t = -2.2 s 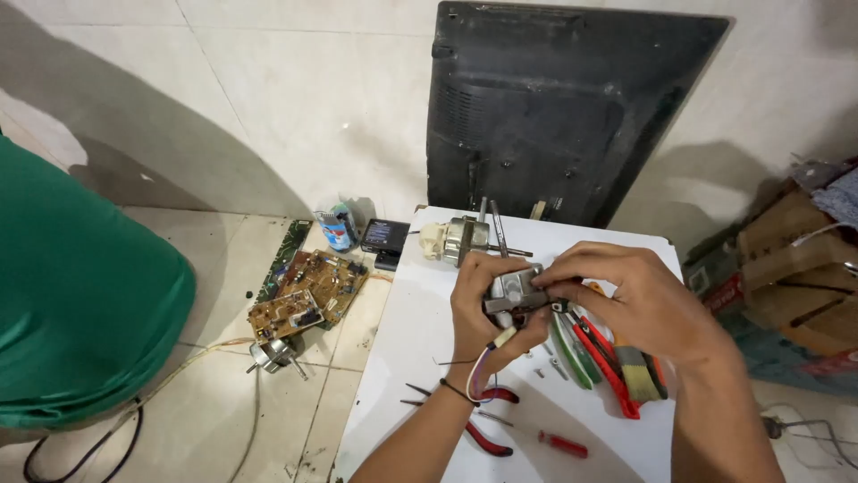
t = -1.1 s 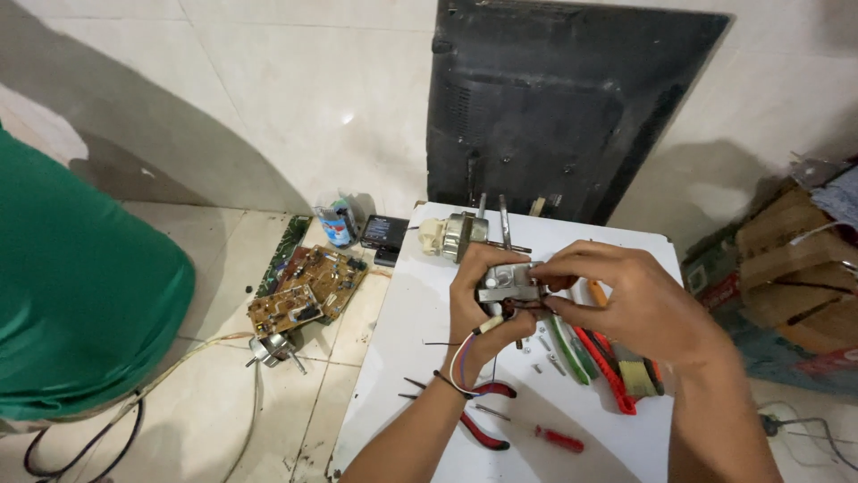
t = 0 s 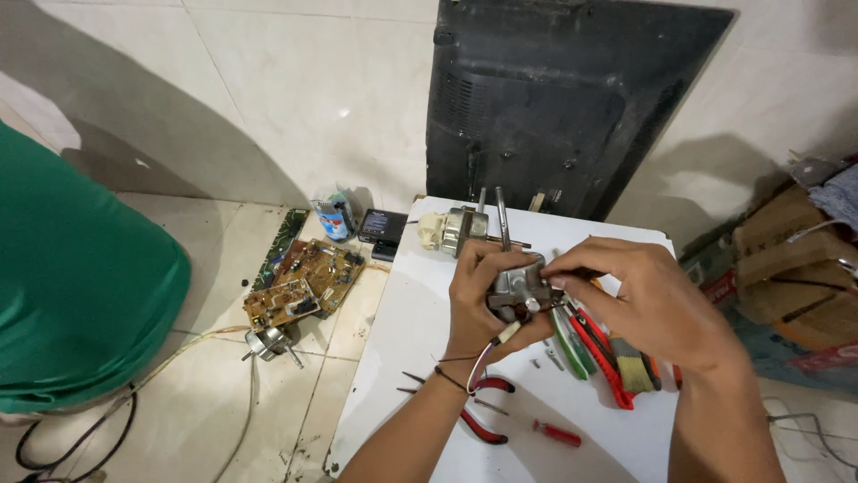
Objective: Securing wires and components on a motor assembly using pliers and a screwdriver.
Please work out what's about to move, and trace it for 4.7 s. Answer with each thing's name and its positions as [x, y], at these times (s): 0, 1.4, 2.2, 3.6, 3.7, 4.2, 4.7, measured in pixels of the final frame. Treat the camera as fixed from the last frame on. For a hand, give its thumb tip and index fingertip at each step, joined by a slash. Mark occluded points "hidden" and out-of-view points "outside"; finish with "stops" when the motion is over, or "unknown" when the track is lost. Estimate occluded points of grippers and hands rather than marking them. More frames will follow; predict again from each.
right hand: [568, 290]/[549, 275] [555, 281]/[552, 264] [553, 285]/[549, 268] [548, 280]/[551, 264] [545, 280]/[552, 265] [564, 289]/[555, 268] [551, 286]/[550, 265]

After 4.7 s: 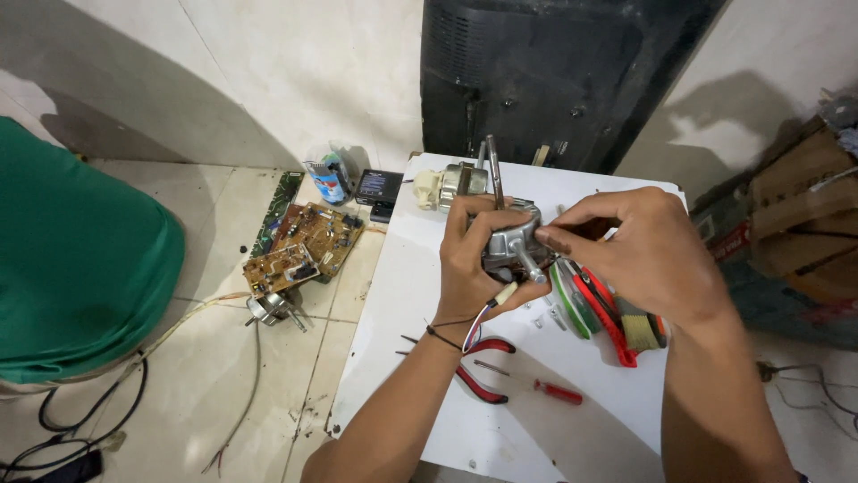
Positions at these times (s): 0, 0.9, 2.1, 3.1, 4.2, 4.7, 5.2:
silver fan motor with colored wires: [512, 243] [509, 241] [507, 232] [532, 146] [537, 137] [540, 117] [527, 143]
left hand: [559, 281]/[528, 219] [556, 278]/[527, 218] [541, 258]/[514, 209] [543, 150]/[531, 117] [538, 123]/[530, 94] [549, 98]/[523, 72] [484, 110]/[507, 103]
right hand: [552, 241]/[551, 219] [545, 239]/[554, 228] [569, 210]/[567, 260] [693, 164]/[667, 170] [658, 292]/[646, 270] [650, 269]/[652, 258] [555, 401]/[563, 378]

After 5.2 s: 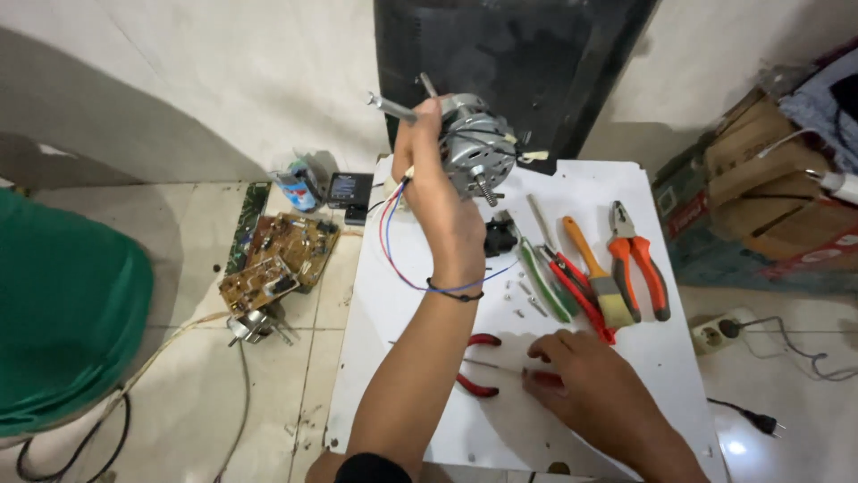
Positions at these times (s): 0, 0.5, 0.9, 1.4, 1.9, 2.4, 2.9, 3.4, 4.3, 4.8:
silver fan motor with colored wires: [473, 145] [485, 138] [512, 138] [519, 140] [519, 140] [514, 141] [512, 138] stops
red-handled screwdriver: [524, 373] [628, 274] [586, 213] [574, 219] [581, 220] [577, 220] [580, 218] [578, 222] stops
left hand: [427, 116]/[449, 106] [462, 128]/[460, 101] [501, 133]/[494, 105] [508, 136]/[497, 105] [513, 138]/[505, 107] [501, 137]/[495, 107] [500, 134]/[496, 101] [491, 127]/[486, 108] stops
right hand: [532, 387]/[538, 362] [653, 320]/[647, 284] [595, 250]/[603, 210] [584, 253]/[592, 224] [587, 256]/[599, 223] [583, 258]/[591, 223] [586, 253]/[591, 212] [581, 261]/[588, 223] stops

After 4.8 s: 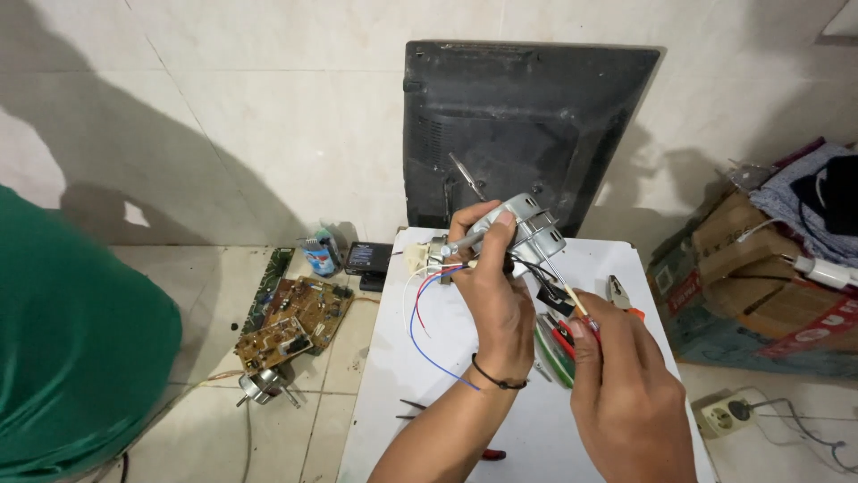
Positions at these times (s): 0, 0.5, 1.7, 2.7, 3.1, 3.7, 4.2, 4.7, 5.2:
silver fan motor with colored wires: [519, 232] [519, 232] [540, 242] [535, 249] [521, 295] [512, 308] [500, 315] stops
red-handled screwdriver: [578, 305] [579, 303] [577, 294] [581, 289] [581, 322] [539, 347] [532, 349] [529, 351] [497, 358]
left hand: [503, 222]/[501, 209] [505, 221]/[501, 209] [538, 230]/[535, 222] [537, 242]/[527, 233] [517, 283]/[515, 279] [511, 305]/[503, 296] [510, 311]/[499, 300] [509, 311]/[501, 303] [476, 305]/[482, 290]
right hand: [578, 336]/[584, 302] [579, 333]/[593, 318] [580, 322]/[576, 312] [568, 318]/[547, 325] [548, 346]/[545, 348] [542, 354]/[531, 379] [536, 357]/[526, 390] [541, 349]/[543, 395] [523, 343]/[524, 388]

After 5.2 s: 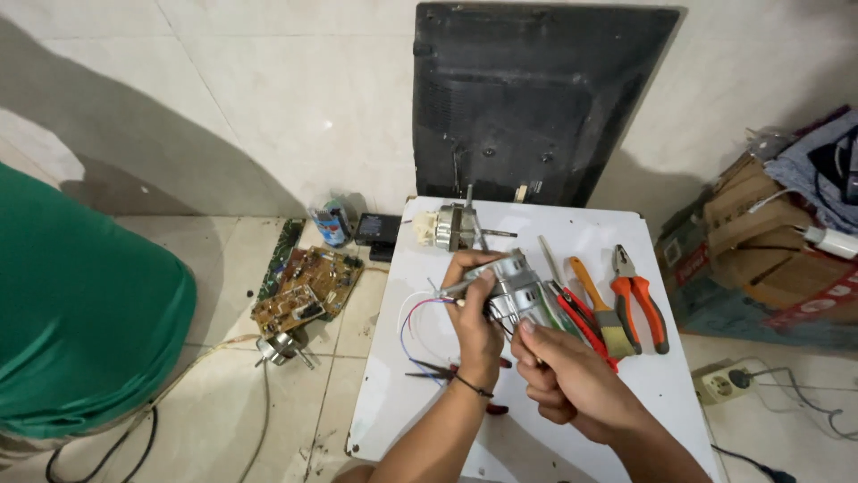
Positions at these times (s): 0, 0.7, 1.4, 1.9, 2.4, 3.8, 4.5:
silver fan motor with colored wires: [511, 290] [481, 275] [537, 269] [543, 282] [529, 292] [491, 282] [508, 287]
red-handled screwdriver: [507, 331] [546, 382] [579, 403] stops
left hand: [487, 280]/[492, 265] [435, 258]/[464, 247] [564, 314]/[526, 219] [485, 252]/[515, 252] [506, 291]/[525, 253] [500, 282]/[486, 239] [529, 309]/[511, 258]
right hand: [532, 317]/[533, 361] [554, 385]/[556, 359] [558, 332]/[554, 254] [570, 283]/[562, 251] [537, 303]/[539, 260] [545, 305]/[539, 292] [539, 302]/[542, 291]

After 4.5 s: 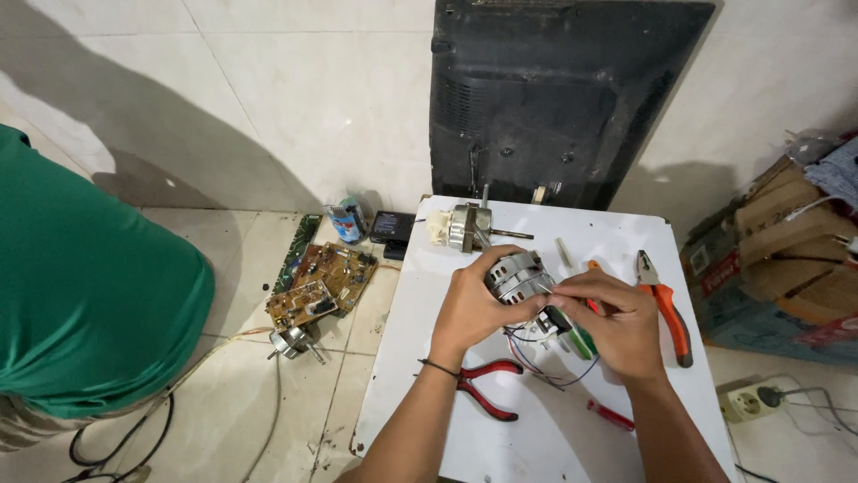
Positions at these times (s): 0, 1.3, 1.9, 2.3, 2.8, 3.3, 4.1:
silver fan motor with colored wires: [520, 284] [527, 299] [524, 297] [524, 289] [530, 287] [531, 299] [500, 275]
left hand: [541, 307]/[525, 255] [547, 328]/[530, 261] [547, 320]/[534, 263] [548, 305]/[530, 248] [526, 282]/[534, 241] [510, 273]/[536, 248] [452, 241]/[495, 229]
right hand: [553, 301]/[555, 290] [550, 298]/[548, 285] [556, 298]/[546, 291] [556, 297]/[551, 285] [557, 298]/[557, 292] [555, 297]/[553, 293] [586, 272]/[579, 269]

